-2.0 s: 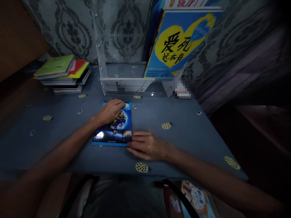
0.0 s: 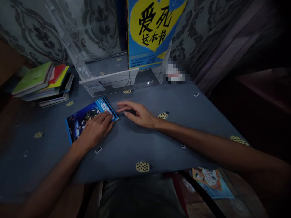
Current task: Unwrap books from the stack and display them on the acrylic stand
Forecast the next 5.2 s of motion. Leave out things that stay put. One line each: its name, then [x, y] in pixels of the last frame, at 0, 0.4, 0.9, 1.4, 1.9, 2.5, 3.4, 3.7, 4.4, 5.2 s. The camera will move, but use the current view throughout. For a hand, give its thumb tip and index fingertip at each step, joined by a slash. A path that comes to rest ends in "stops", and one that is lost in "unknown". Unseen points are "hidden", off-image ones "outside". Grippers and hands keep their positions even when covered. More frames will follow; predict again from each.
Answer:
blue book with Earth cover: [91, 120] [92, 118] [91, 122] [92, 124] [92, 123] [88, 125] [94, 127] [97, 126] [94, 127] [100, 123]
left hand: [113, 122]/[114, 118] [103, 121]/[105, 117] [81, 123]/[81, 118] [87, 151]/[88, 132] [87, 150]/[92, 140] [86, 149]/[90, 141] [91, 110]/[90, 108] [92, 110]/[90, 109] [88, 110]/[88, 110] [88, 110]/[90, 106]
right hand: [125, 113]/[116, 105] [123, 123]/[117, 123] [120, 117]/[114, 114] [121, 117]/[114, 112] [121, 117]/[114, 113] [102, 150]/[87, 152] [111, 115]/[110, 109] [119, 84]/[126, 103] [108, 122]/[109, 118] [111, 115]/[111, 106]

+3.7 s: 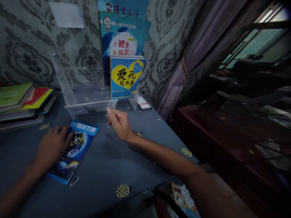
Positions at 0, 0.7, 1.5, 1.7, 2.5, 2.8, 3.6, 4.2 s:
white booklet with curved lines: [92, 108] [92, 108] [92, 108] [92, 108] [92, 108] [92, 108] [92, 108] [100, 104]
right hand: [104, 112]/[108, 125] [89, 144]/[91, 140] [93, 136]/[93, 128] [92, 135]/[93, 128] [91, 134]/[92, 128] [92, 135]/[93, 129] [97, 128]/[97, 124] [114, 101]/[115, 101]

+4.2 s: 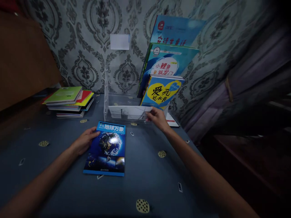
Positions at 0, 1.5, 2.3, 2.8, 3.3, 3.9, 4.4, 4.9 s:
white booklet with curved lines: [130, 113] [153, 116] [135, 110] [119, 103] [116, 115] [116, 116] [145, 108] [158, 114]
right hand: [144, 112]/[144, 113] [164, 120]/[163, 108] [148, 110]/[150, 114] [129, 103]/[129, 105] [130, 119]/[131, 121] [126, 125]/[130, 116] [153, 108]/[153, 107] [164, 114]/[171, 109]

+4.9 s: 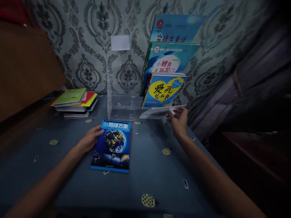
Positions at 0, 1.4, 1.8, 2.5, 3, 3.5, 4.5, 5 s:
blue book with Earth cover: [112, 145] [113, 146] [113, 145] [117, 144] [126, 146] [137, 141] [158, 96] [160, 96]
white booklet with curved lines: [161, 112] [130, 106] [121, 102] [122, 106] [127, 103] stops
left hand: [108, 132]/[109, 128] [107, 131]/[108, 128] [107, 131]/[109, 127] [111, 131]/[111, 127] [119, 131]/[118, 128] [125, 129]/[126, 127] [144, 92]/[143, 89] [148, 92]/[147, 92]
right hand: [167, 111]/[175, 106] [140, 108]/[140, 109] [131, 103]/[133, 106] [132, 112]/[131, 114] [135, 125]/[137, 124] [147, 133]/[144, 133] [177, 93]/[171, 94] [175, 94]/[168, 93]

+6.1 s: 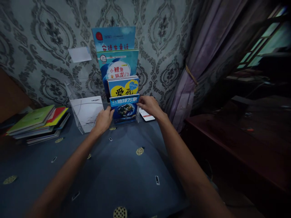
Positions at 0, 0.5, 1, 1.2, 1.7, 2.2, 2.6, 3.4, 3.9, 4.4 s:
left hand: [113, 110]/[113, 112] [113, 110]/[113, 112] [112, 110]/[111, 111] [112, 110]/[111, 111] [113, 111]/[112, 112] [114, 109]/[109, 101] [114, 108]/[109, 97] [113, 108]/[109, 98] stops
right hand: [138, 104]/[138, 105] [138, 105]/[137, 104] [138, 104]/[137, 104] [138, 103]/[138, 103] [135, 95]/[138, 89] [133, 97]/[134, 93] [132, 96]/[131, 92] [133, 97]/[131, 95] [135, 97]/[134, 91] [135, 97]/[136, 89]

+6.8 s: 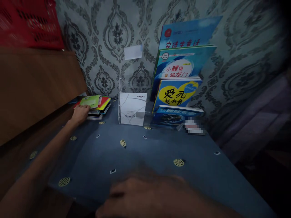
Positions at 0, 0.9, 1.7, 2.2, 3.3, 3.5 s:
small green illustrated book: [90, 102] [117, 153] [120, 154] [118, 152] [123, 155] [125, 155]
left hand: [87, 110]/[89, 110] [140, 174]/[142, 166] [128, 185]/[130, 158] [105, 176]/[124, 159] [131, 149]/[133, 141] [122, 139]/[125, 133]
right hand: outside/[100, 208] [136, 156]/[134, 142] [134, 156]/[130, 148] [133, 158]/[129, 146] [138, 153]/[140, 149] [139, 153]/[139, 147]

